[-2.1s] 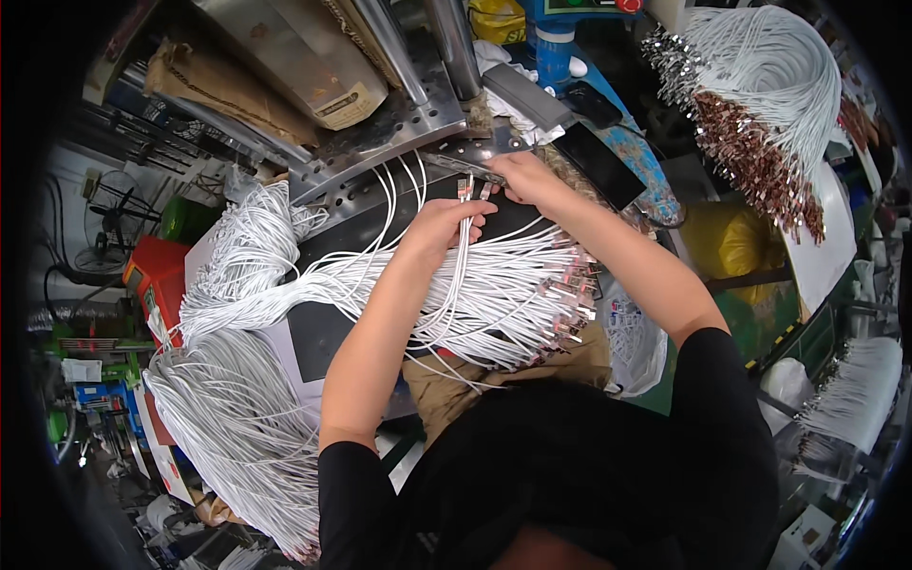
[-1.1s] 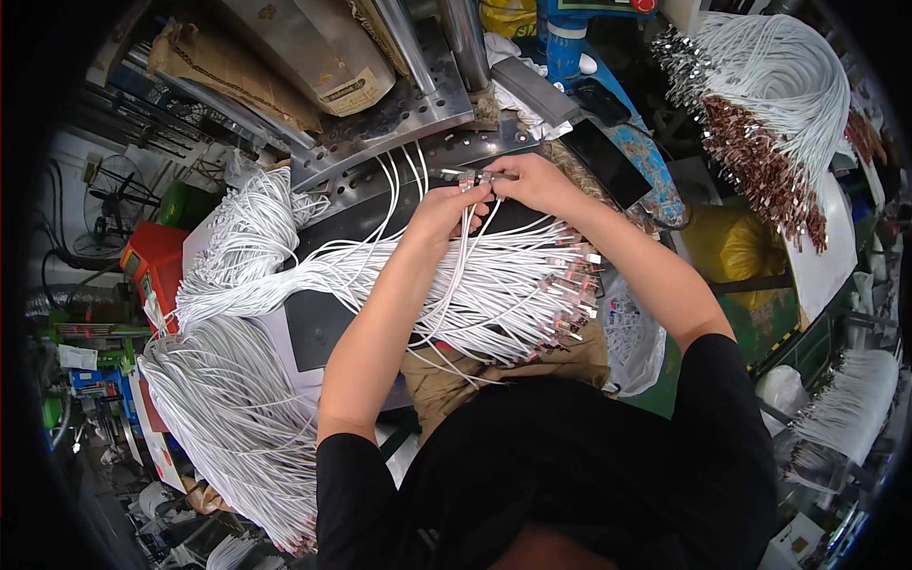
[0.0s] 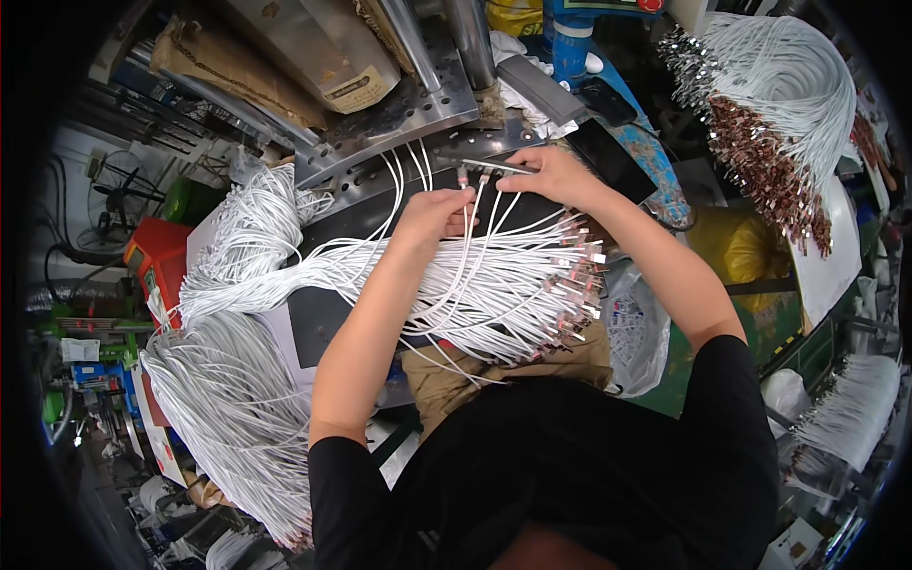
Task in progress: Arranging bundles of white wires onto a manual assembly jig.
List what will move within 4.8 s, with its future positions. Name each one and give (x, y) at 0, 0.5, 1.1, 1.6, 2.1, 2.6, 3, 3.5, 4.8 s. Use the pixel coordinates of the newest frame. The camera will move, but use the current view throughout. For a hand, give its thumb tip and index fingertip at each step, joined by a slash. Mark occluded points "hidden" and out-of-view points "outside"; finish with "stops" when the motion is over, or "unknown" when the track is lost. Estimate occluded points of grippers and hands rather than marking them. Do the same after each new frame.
slotted metal jig bar: (487, 165) (493, 176) (512, 166) (512, 166) (484, 173) (405, 124) hidden hidden hidden
set of four white cables: (408, 174) (408, 174) (415, 129) (175, 207) hidden hidden hidden hidden hidden
set of four white cables: (479, 228) (478, 238) (469, 226) (469, 226) (468, 229) (395, 198) (409, 166) (403, 178) (425, 187)
white plastic molding runner: hidden hidden hidden (404, 133) (462, 162) stops
left hand: (470, 191)/(477, 201) (468, 196)/(475, 210) (452, 116)/(437, 130) (174, 201)/(173, 205) (499, 252)/(495, 233) (451, 220)/(439, 223) (435, 138)/(423, 155) (386, 134)/(375, 110) (379, 362)/(387, 364)
right hand: (500, 187)/(503, 177) (505, 194)/(508, 185) (451, 53)/(450, 52) (415, 103)/(413, 88) (533, 181)/(518, 159) (436, 116)/(437, 106) (434, 59)/(435, 58) (399, 131)/(400, 106) (604, 358)/(602, 340)

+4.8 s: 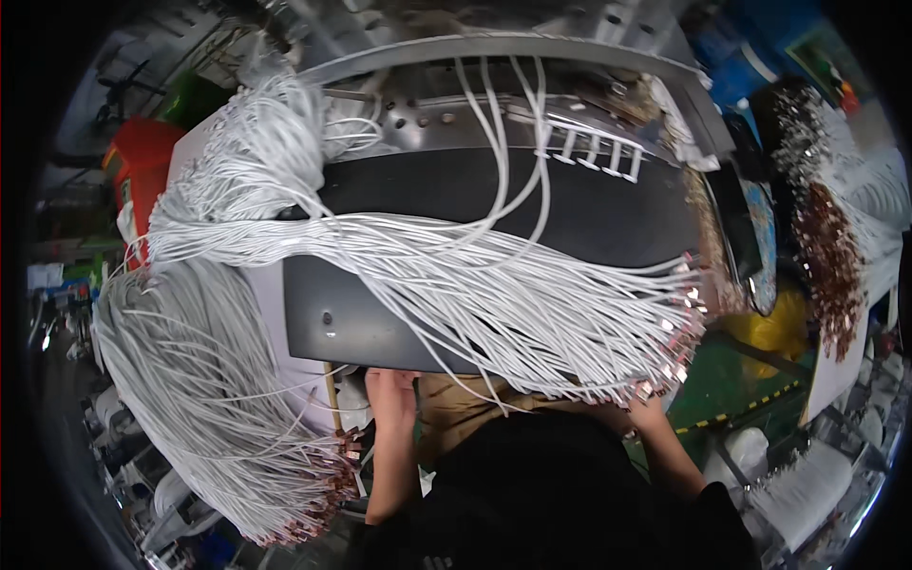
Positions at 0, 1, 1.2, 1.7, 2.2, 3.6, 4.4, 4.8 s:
slotted metal jig bar: (591, 125) (591, 125) (591, 125) (591, 125) (591, 125) (591, 125) (592, 139) (576, 149)
set of four white cables: hidden hidden hidden (495, 198) (572, 146) (550, 262) (544, 222) (545, 231)
left hand: (390, 348)/(400, 353) (494, 395)/(499, 363) (624, 335)/(633, 264) (442, 213)/(425, 189) (498, 215)/(484, 219) (610, 227)/(616, 238) (585, 185)/(587, 192) (608, 206)/(599, 212)
right hand: (624, 391)/(626, 370) (721, 284)/(696, 285) (623, 180)/(615, 162) (652, 363)/(652, 367) (637, 266)/(653, 165) (620, 220)/(603, 195) (620, 170)/(604, 164) (616, 172)/(601, 165)

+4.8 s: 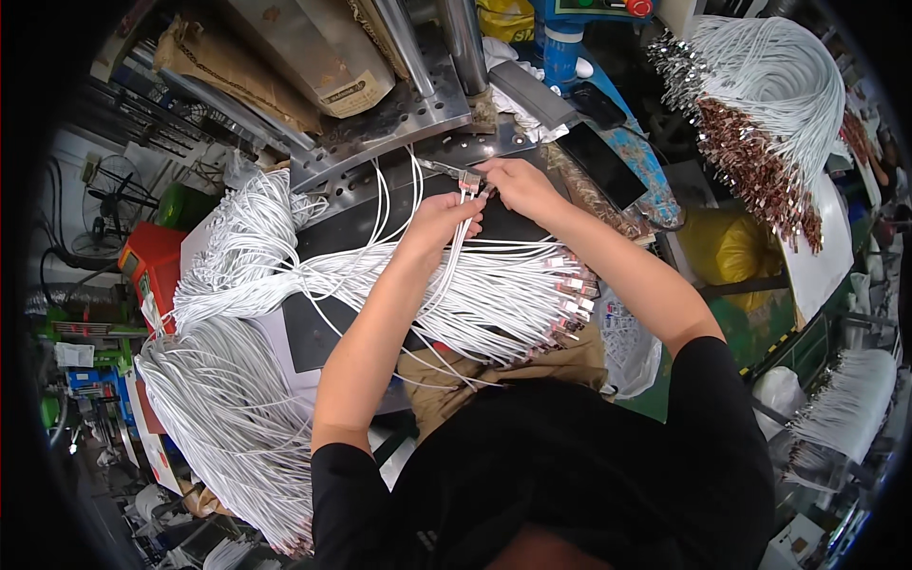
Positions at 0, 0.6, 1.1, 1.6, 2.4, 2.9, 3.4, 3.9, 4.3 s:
slotted metal jig bar: (453, 171) (466, 177) (473, 164) (486, 171) (477, 189) (485, 191) (485, 191) (476, 187) (397, 115)
set of four white cables: (398, 197) (398, 197) (398, 197) (398, 197) (398, 197) (386, 157) (164, 185) hidden hidden
set of four white cables: (459, 239) (460, 240) (463, 235) (467, 236) (472, 251) (486, 252) (486, 252) (481, 239) (415, 181)
left hand: (482, 199)/(481, 207) (474, 196)/(476, 205) (463, 193)/(469, 202) (451, 190)/(456, 202) (456, 202)/(444, 206) (420, 137)/(407, 146) (159, 188)/(160, 189) (483, 258)/(476, 253) (445, 222)/(433, 233)
right hand: (487, 174)/(481, 175) (481, 189)/(480, 177) (489, 178)/(492, 173) (491, 192)/(495, 177) (496, 195)/(497, 176) (412, 65)/(411, 65) (419, 95)/(422, 85) (520, 196)/(513, 181) (427, 95)/(427, 95)

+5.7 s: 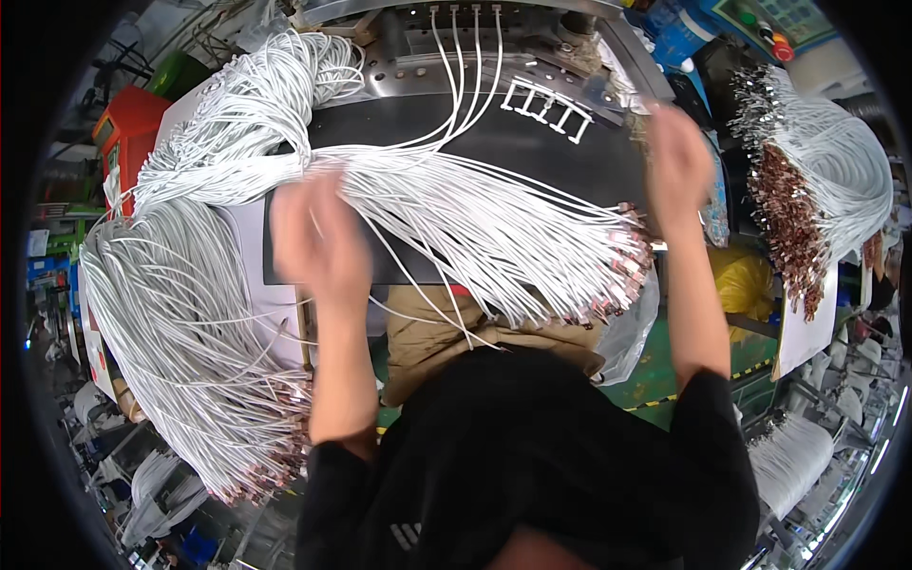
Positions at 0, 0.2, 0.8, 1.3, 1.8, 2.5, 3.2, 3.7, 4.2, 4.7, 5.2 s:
slotted metal jig bar: (549, 78) (549, 78) (549, 78) (549, 78) (549, 78) (549, 78) (549, 78) (549, 78) (525, 96) stops
set of four white cables: hidden hidden hidden hidden hidden (415, 173) (495, 137) (503, 206) (489, 177) stops
left hand: (331, 187)/(332, 171) (335, 319)/(353, 330) (362, 286)/(368, 290) (359, 284)/(369, 292) (338, 240)/(309, 186) (410, 170)/(415, 140) (441, 137)/(422, 146) (540, 193)/(546, 209) (513, 121)/(524, 129) (536, 155)/(526, 158) (520, 141)/(516, 154)
right hand: (656, 122)/(652, 108) (650, 276)/(646, 288) (583, 290)/(584, 283) (583, 297)/(586, 294) (609, 179)/(593, 172) (669, 289)/(666, 286) (555, 162)/(539, 140) (526, 156)/(512, 131) (544, 128)/(541, 104) (550, 109)/(531, 122) (549, 124)/(535, 112)

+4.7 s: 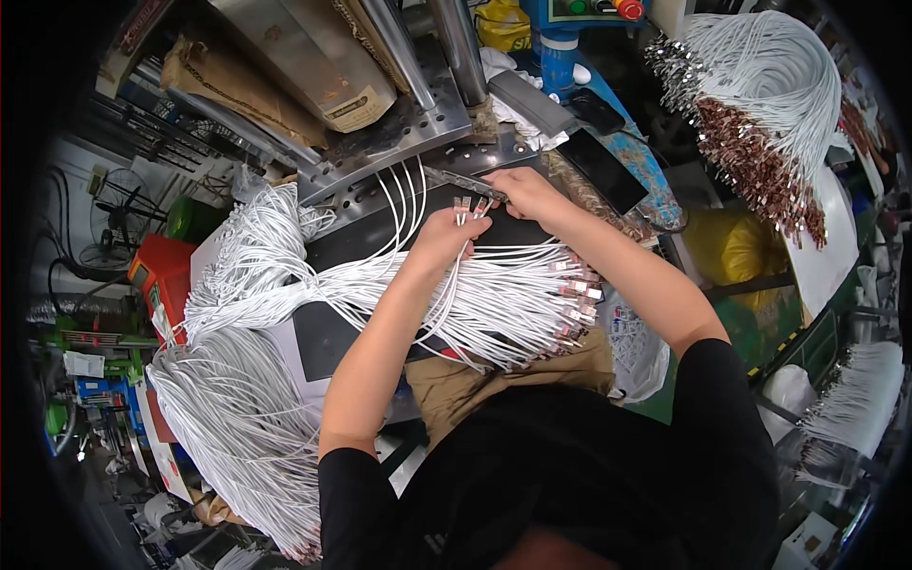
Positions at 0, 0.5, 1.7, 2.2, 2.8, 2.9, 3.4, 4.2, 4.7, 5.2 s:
slotted metal jig bar: (467, 182) (469, 175) (475, 194) (479, 195) (474, 210) (474, 210) (474, 210) (474, 210) (438, 189) hidden
set of four white cables: (405, 197) (405, 197) (405, 197) (405, 197) (398, 190) (401, 186) (396, 174) hidden hidden hidden
set of four white cables: (456, 259) (459, 255) (467, 254) (471, 254) (480, 267) (480, 267) (480, 267) (480, 267) (449, 233) (400, 173)
white plastic molding runner: hidden hidden hidden hidden hidden hidden hidden (429, 171) (469, 191) (469, 191)
left hand: (490, 219)/(486, 224) (474, 212)/(478, 223) (479, 217)/(476, 231) (455, 214)/(461, 229) (431, 164)/(408, 157) (430, 160)/(414, 157) (421, 161)/(414, 174) (285, 223)/(286, 227) (474, 253)/(464, 256) (420, 161)/(412, 176)
right hand: (491, 176)/(482, 191) (498, 187)/(487, 179) (493, 218)/(490, 199) (495, 217)/(492, 200) (489, 172)/(499, 169) (484, 166)/(492, 162) (429, 94)/(430, 80) (447, 141)/(450, 127) (486, 182)/(478, 167) (419, 81)/(420, 72)

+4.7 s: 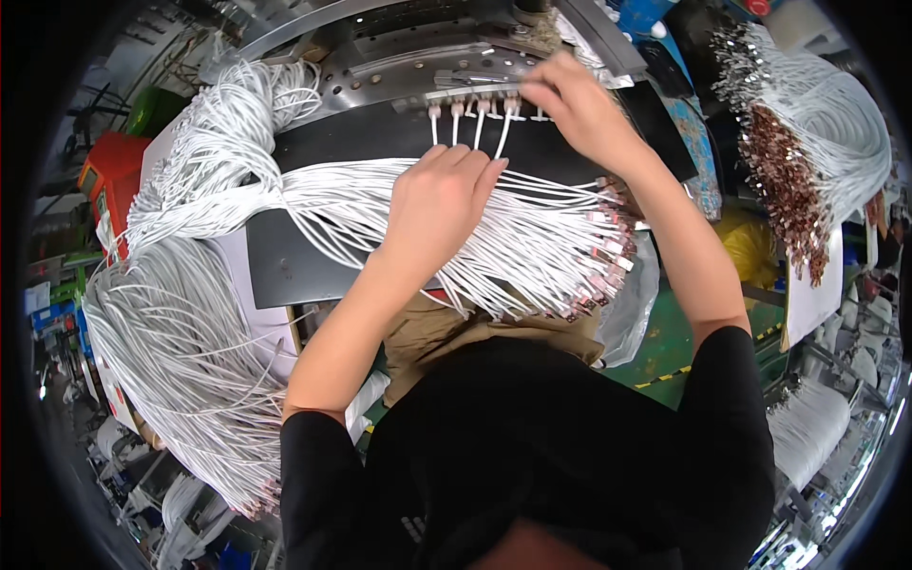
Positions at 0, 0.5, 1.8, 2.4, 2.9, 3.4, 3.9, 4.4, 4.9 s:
set of four white cables: (467, 150) (411, 67) (416, 78) (410, 87) stops
white plastic molding runner: (513, 108) (513, 108) (513, 108) (513, 108) (513, 108) (513, 108) (513, 108) (571, 140) hidden
left hand: (496, 181)/(483, 183) (446, 56)/(429, 72) (405, 28)/outside (389, 299)/(411, 324) (341, 300)/(359, 306) (363, 292)/(382, 294) (422, 298)/(431, 299) (410, 179)/(399, 158) (352, 177)/(344, 163)
right hand: (528, 100)/(521, 82) outside (441, 31)/(452, 18) (734, 196)/(718, 193) (591, 289)/(594, 270) (610, 239)/(598, 234) (681, 242)/(669, 234) (633, 136)/(611, 138) (644, 292)/(637, 297)

